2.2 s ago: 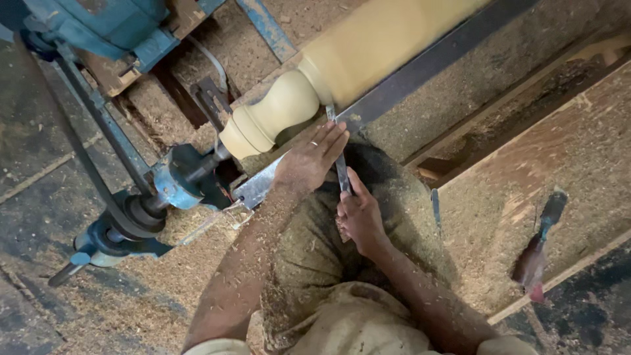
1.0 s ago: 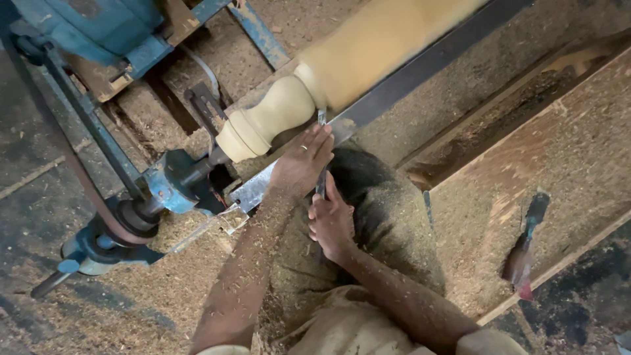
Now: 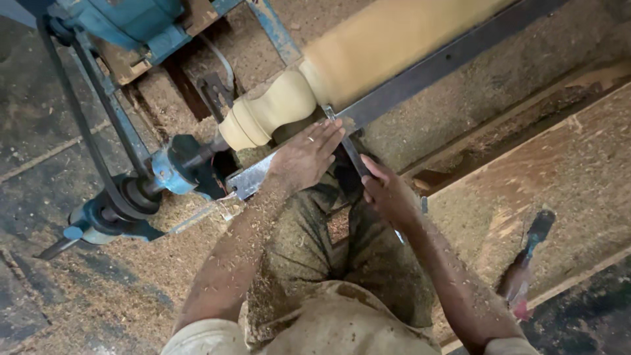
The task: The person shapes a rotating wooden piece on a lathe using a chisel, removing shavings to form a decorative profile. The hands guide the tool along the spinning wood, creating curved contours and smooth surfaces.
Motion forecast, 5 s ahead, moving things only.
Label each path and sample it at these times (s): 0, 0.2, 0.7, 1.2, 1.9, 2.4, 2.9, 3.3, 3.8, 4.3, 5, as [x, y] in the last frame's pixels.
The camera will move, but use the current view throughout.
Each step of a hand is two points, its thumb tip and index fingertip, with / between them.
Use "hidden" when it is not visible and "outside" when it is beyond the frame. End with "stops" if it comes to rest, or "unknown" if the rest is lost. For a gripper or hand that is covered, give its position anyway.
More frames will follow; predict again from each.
narrow steel chisel with pointed tang: [363, 173] [361, 172] [345, 177] [331, 179] [308, 182] [301, 180] [298, 179] [308, 180] [337, 178] [361, 171] [374, 162]
left hand: [332, 157]/[340, 128] [332, 155]/[340, 127] [330, 149]/[331, 126] [326, 145]/[327, 125] [320, 144]/[325, 125] [316, 142]/[321, 125] [317, 144]/[321, 122] [321, 148]/[322, 129] [325, 154]/[335, 126] [337, 161]/[340, 130] [341, 166]/[348, 128]
right hand: [366, 182]/[364, 159] [362, 183]/[360, 158] [348, 192]/[351, 170] [331, 190]/[337, 169] [305, 188]/[314, 169] [302, 182]/[294, 182] [288, 184]/[313, 161] [304, 181]/[312, 166] [339, 182]/[339, 165] [365, 181]/[363, 161] [382, 174]/[377, 152]

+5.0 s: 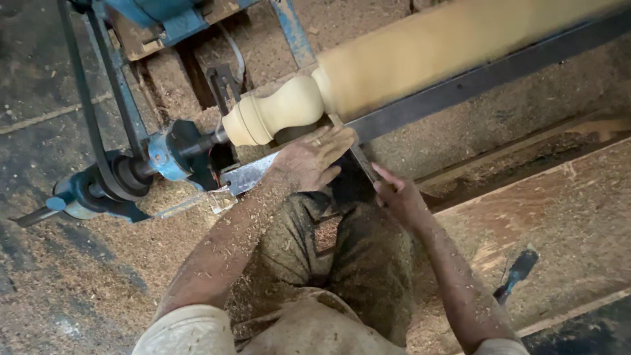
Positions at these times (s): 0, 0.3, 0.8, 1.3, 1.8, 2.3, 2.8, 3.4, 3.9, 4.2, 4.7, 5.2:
narrow steel chisel with pointed tang: [371, 175] [373, 173] [357, 182] [370, 174] [376, 160] [368, 167] [356, 179] [338, 188] [318, 192] [314, 193] [348, 177] [370, 164]
left hand: [338, 173]/[351, 138] [337, 173]/[352, 138] [341, 164]/[343, 135] [336, 172]/[348, 134] [339, 168]/[351, 132] [343, 169]/[348, 133] [343, 165]/[341, 134] [338, 160]/[333, 139] [331, 153]/[320, 149] [332, 150]/[326, 144] [338, 163]/[337, 138] [332, 171]/[343, 137]
right hand: [376, 188]/[374, 166] [380, 185]/[377, 164] [362, 201]/[363, 181] [370, 179]/[367, 175] [383, 168]/[375, 149] [373, 179]/[370, 157] [356, 187]/[359, 161] [339, 198]/[345, 176] [317, 202]/[327, 180] [309, 201]/[318, 178] [348, 189]/[351, 168] [373, 174]/[365, 155]

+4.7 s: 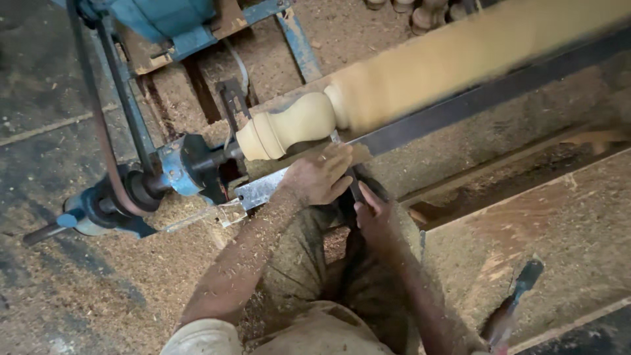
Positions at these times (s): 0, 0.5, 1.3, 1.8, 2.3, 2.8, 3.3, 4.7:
narrow steel chisel with pointed tang: [357, 193] [382, 178] [382, 183] [350, 195] [326, 207] [437, 289] [431, 272] [431, 272]
wide flat chisel with wooden handle: [514, 299] [514, 299] [514, 299] [514, 299] [514, 299] [514, 299] [521, 298] [387, 181]
left hand: [347, 181]/[345, 156] [341, 188]/[351, 154] [343, 185]/[351, 152] [347, 182]/[343, 163] [335, 163]/[333, 151] [313, 133]/[297, 97] [302, 186]/[292, 159] [327, 186]/[340, 161]
right hand: [357, 206]/[358, 184] [380, 190]/[372, 171] [381, 191]/[374, 167] [355, 207]/[357, 184] [328, 213]/[333, 191] [419, 301]/[427, 281] [459, 267]/[467, 257] [382, 209]/[381, 180]

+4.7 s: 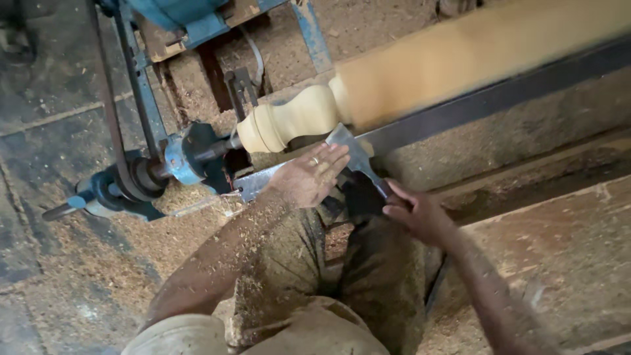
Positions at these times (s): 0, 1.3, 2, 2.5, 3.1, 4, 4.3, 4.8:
wide flat chisel with wooden handle: [381, 185] [301, 213] [322, 201] [364, 197] [385, 183] [506, 273] stops
long dark round-nosed chisel: [426, 256] [426, 256] [426, 256] [426, 256] [426, 256] [426, 256] [426, 256] [450, 272]
left hand: [328, 183]/[343, 157] [327, 166]/[325, 151] [328, 171]/[329, 150] [330, 176]/[338, 151] [332, 180]/[343, 153] [328, 166]/[332, 138] [326, 208]/[326, 182] [239, 231]/[219, 204]
right hand: [386, 210]/[388, 179] [304, 229]/[330, 199] [329, 225]/[345, 195] [373, 217]/[379, 182] [399, 205]/[391, 168] [434, 295]/[431, 293] [417, 265]/[418, 254] [439, 259]/[428, 272]

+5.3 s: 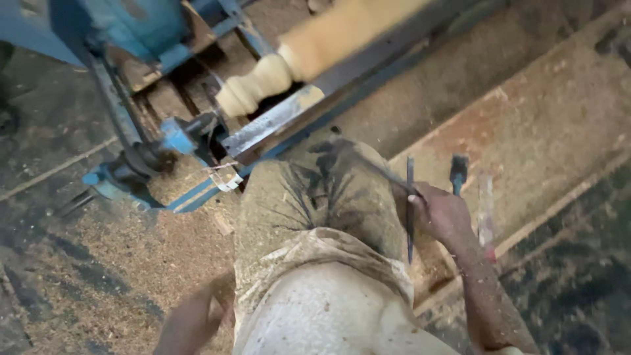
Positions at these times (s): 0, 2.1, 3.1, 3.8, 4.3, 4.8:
long dark round-nosed chisel: [399, 182] [323, 136] [304, 147] [307, 148] [307, 149] [331, 153]
left hand: [235, 276]/[212, 243] [302, 136]/[313, 120] [313, 137]/[311, 123] [313, 140]/[311, 129] [314, 139]/[310, 119] [340, 169]/[339, 163]
right hand: [411, 199]/[412, 190] [335, 172]/[333, 161] [305, 188]/[313, 174] [307, 185]/[312, 170] [310, 182]/[313, 167] [360, 180]/[351, 161]

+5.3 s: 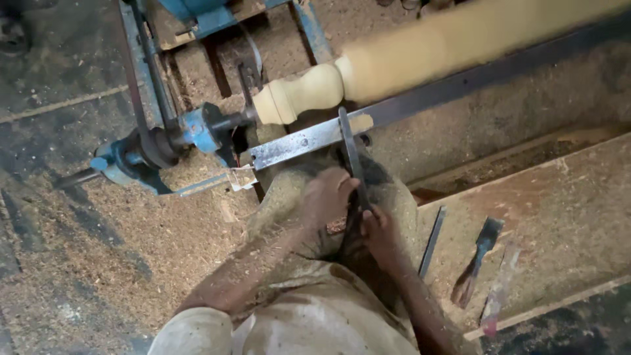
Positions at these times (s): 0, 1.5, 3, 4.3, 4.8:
left hand: [354, 180]/[346, 172] [336, 155]/[349, 133] [338, 147]/[345, 125] [332, 150]/[348, 131] [328, 151]/[346, 132]
right hand: [366, 210]/[362, 214] [379, 204]/[374, 186] [373, 202]/[369, 183] [359, 203]/[355, 184] [370, 200]/[367, 179]

